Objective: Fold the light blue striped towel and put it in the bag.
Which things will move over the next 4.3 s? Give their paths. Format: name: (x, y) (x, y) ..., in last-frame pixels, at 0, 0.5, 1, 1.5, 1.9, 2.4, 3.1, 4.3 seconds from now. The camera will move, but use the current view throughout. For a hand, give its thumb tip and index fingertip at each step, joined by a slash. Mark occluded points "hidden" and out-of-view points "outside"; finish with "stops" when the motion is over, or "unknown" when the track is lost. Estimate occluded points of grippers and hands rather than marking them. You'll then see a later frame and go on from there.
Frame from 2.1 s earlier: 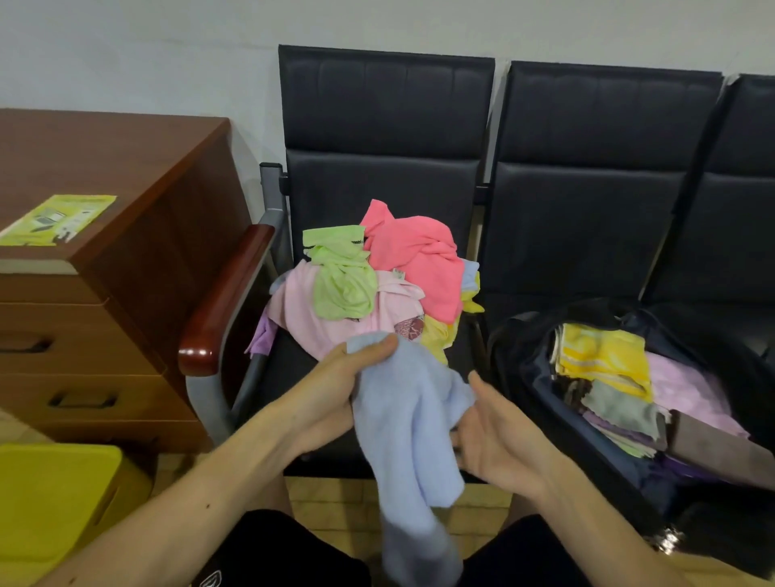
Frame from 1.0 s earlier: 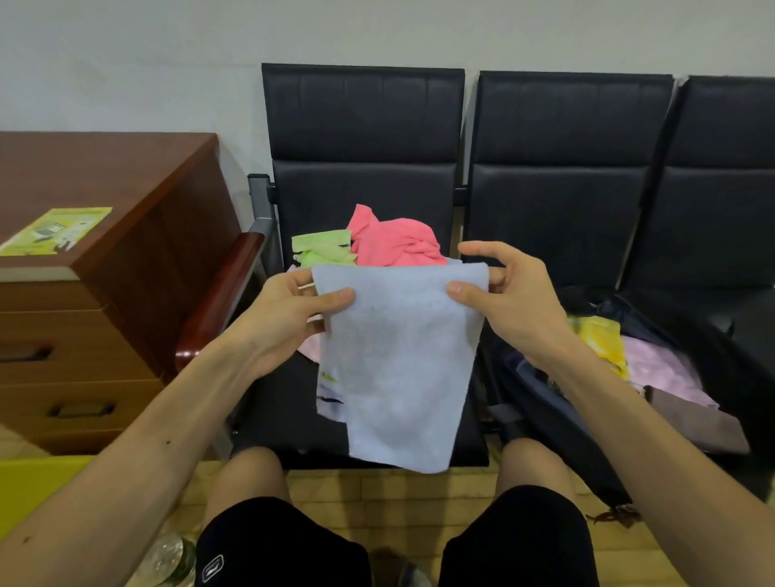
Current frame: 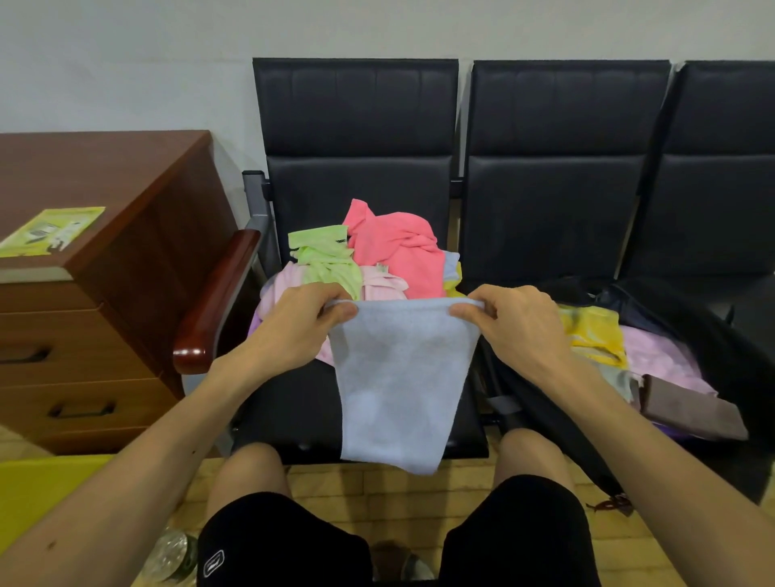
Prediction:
light blue striped towel: (403, 378) (402, 358) (405, 405) (409, 417) (424, 424) (412, 392) (387, 363) (397, 365)
left hand: (352, 303)/(345, 313) (368, 278)/(364, 309) (334, 285)/(350, 299) (339, 336)/(413, 352) (395, 384)/(415, 389) (368, 342)/(369, 347) (353, 352)/(350, 311) (375, 339)/(360, 328)
right hand: (452, 302)/(475, 312) (482, 285)/(458, 305) (426, 362)/(423, 359) (428, 325)/(413, 319) (482, 327)/(439, 349) (442, 355)/(444, 368) (426, 344)/(430, 307) (455, 322)/(432, 333)

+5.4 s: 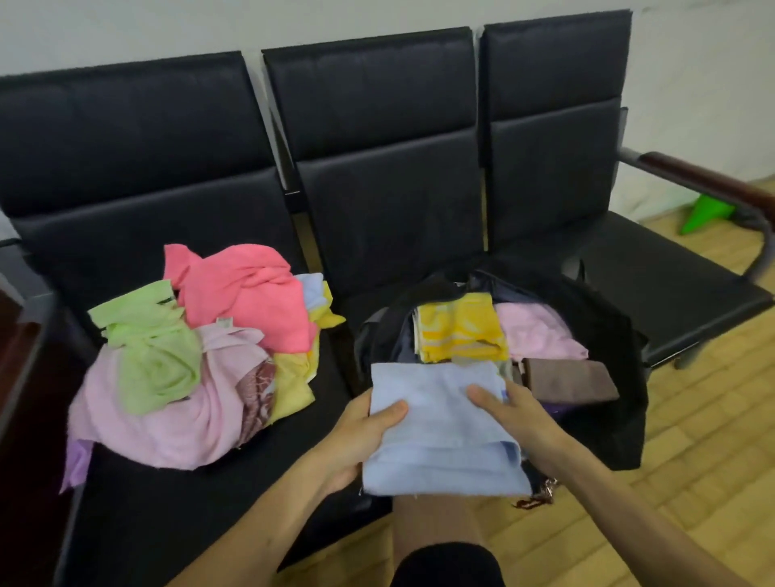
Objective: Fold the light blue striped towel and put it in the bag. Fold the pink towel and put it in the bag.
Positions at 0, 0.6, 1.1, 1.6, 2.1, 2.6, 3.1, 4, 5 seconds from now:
light blue striped towel: (442, 430) (462, 328) stops
light pink towel: (224, 375) (224, 375) (224, 375) (224, 375) (229, 356) (178, 378) (145, 279) outside outside
left hand: (408, 400)/(411, 391) (436, 318)/(434, 308) (431, 327)/(420, 313) (297, 364)/(295, 368) (236, 391)/(235, 389) (238, 330)/(246, 334) (73, 178)/(90, 175) unknown
right hand: (469, 387)/(463, 387) (486, 306)/(490, 304) (490, 303)/(501, 302) (335, 384)/(343, 354) (249, 390)/(235, 379) (249, 347)/(244, 346) (154, 236)/(193, 248) outside unknown

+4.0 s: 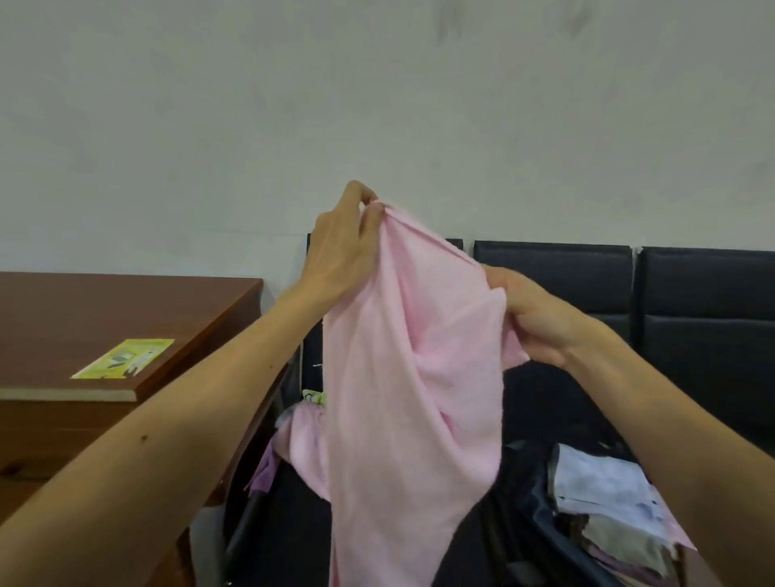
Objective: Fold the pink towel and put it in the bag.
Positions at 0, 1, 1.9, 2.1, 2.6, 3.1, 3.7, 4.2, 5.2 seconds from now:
light pink towel: (412, 399) (446, 501) (437, 522) (442, 542) outside outside outside outside (429, 582)
left hand: (374, 198)/(375, 209) (434, 368)/(450, 376) (256, 330)/(281, 374) (248, 387)/(274, 398) (272, 505)/(303, 526) outside outside (414, 542)/(427, 534) (379, 451)/(380, 443)
right hand: (458, 307)/(434, 292) (509, 315)/(530, 360) (623, 314)/(613, 328) (616, 362)/(602, 362) (573, 519)/(573, 536) outside outside outside (515, 469)/(509, 451)

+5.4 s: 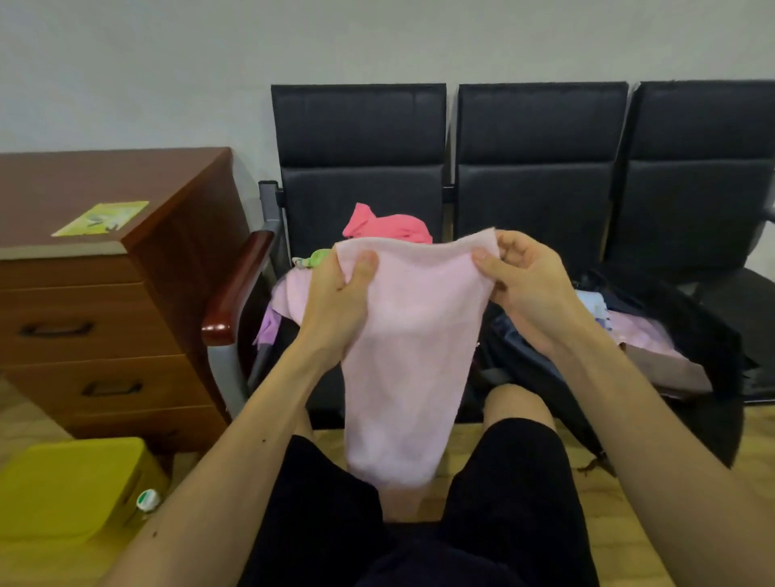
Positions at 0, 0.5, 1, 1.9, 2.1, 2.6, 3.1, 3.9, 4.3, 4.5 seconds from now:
light pink towel: (409, 351) (389, 343) (407, 356) (382, 369) (388, 361) (399, 319) (387, 253) (398, 290) (388, 279) (402, 275)
left hand: (366, 247)/(365, 246) (370, 251)/(372, 261) (384, 336)/(388, 354) (380, 322)/(384, 330) (391, 334)/(392, 336) (380, 305)/(394, 296) (352, 198)/(355, 200) (360, 224)/(357, 224) (363, 219)/(366, 212) (388, 237)/(378, 208)
right hand: (477, 253)/(473, 240) (395, 375)/(386, 370) (438, 293)/(408, 299) (423, 336)/(384, 367) (414, 335)/(402, 345) (419, 259)/(429, 273) (430, 196)/(439, 195) (446, 217)/(450, 228) (451, 230)/(456, 252) (471, 213)/(459, 239)

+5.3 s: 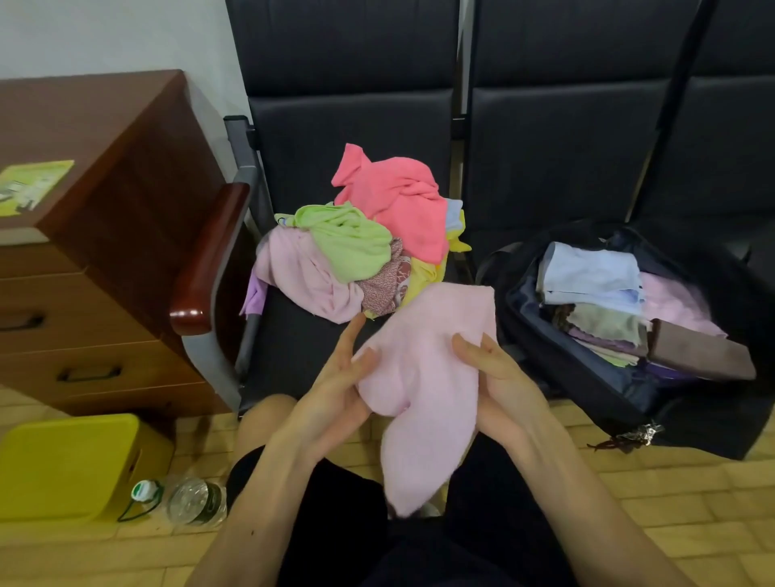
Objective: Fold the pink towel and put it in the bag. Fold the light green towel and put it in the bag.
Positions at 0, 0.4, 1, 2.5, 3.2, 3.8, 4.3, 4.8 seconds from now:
light pink towel: (429, 381) (402, 372) (397, 364) (458, 347) (673, 340) (679, 295) (674, 297) (691, 287)
left hand: (392, 347)/(385, 313) (367, 351)/(363, 318) (360, 357)/(349, 302) (380, 260)/(406, 263) (638, 333)/(629, 302) (661, 292)/(646, 263) (646, 295)/(635, 273) (469, 285)/(467, 285)
right hand: (441, 347)/(419, 325) (442, 353)/(471, 302) (442, 330)/(436, 291) (483, 321)/(469, 310) (704, 318)/(696, 319) (697, 287)/(711, 282) (685, 298)/(704, 296) (505, 307)/(511, 294)

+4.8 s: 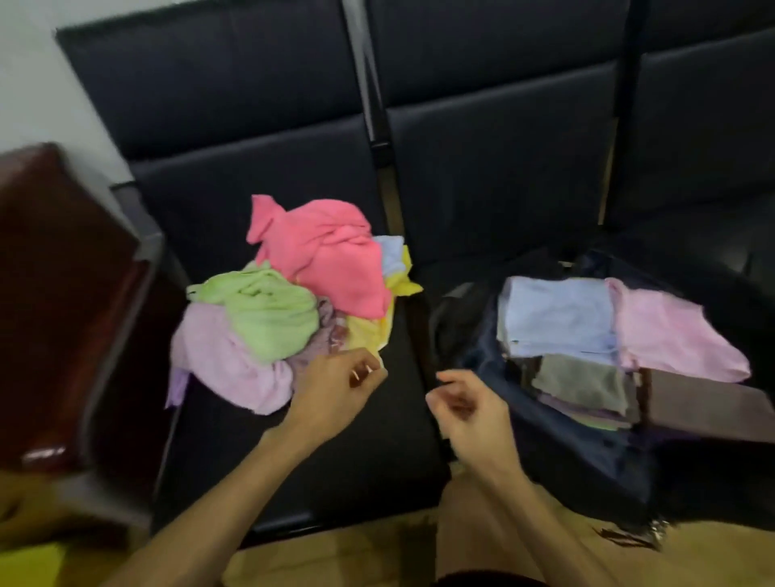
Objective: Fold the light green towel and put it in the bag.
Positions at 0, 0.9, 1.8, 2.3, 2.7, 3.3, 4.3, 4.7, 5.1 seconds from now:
light green towel: (264, 310) (266, 309) (236, 291) (221, 310) (216, 410) (185, 458) outside outside (283, 546)
left hand: (380, 374)/(378, 376) (251, 361)/(253, 355) (219, 305)/(227, 303) outside outside outside/(45, 555) outside outside (141, 565)/(144, 559)
right hand: (429, 400)/(432, 384) (285, 361)/(287, 361) (263, 310)/(264, 317) (125, 129)/(134, 144) outside unknown

